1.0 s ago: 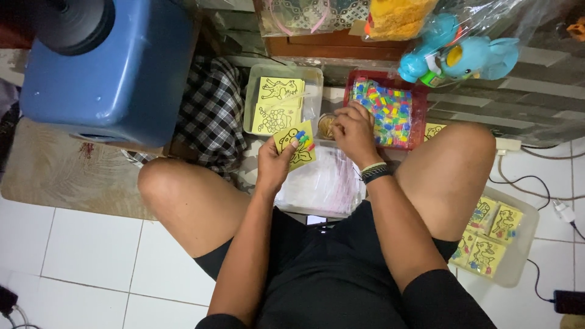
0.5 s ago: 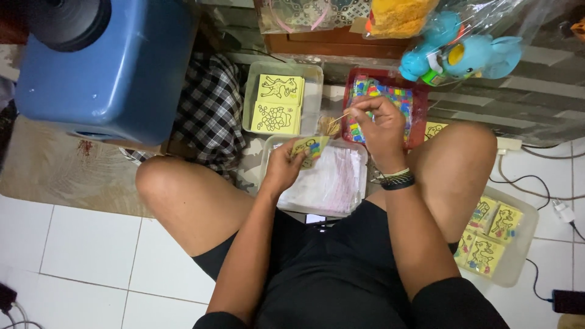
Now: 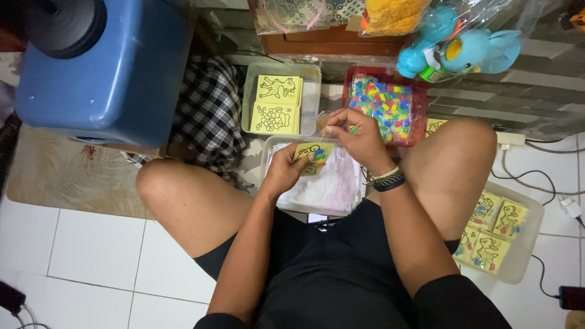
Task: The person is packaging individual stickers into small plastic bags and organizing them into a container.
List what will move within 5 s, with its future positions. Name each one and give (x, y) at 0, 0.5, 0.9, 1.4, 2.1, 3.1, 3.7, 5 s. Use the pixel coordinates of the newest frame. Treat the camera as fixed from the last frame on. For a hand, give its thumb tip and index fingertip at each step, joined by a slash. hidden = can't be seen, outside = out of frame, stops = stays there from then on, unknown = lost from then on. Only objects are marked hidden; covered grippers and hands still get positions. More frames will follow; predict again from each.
yellow cartoon sticker card in a clear bag with colored packets: (314, 157) (314, 160) (310, 155) (313, 151) (313, 156) (303, 151) (311, 152) (313, 134)
left hand: (313, 161)/(314, 153) (316, 160)/(315, 156) (312, 153)/(312, 149) (309, 148)/(302, 125) (305, 148)/(308, 134) (294, 142)/(295, 135) (301, 144)/(299, 141) (294, 139)/(294, 133)
right hand: (323, 132)/(328, 126) (319, 136)/(321, 130) (325, 122)/(342, 95) (321, 132)/(322, 136) (332, 121)/(325, 128) (323, 138)/(322, 132) (328, 130)/(327, 129) (331, 130)/(334, 126)

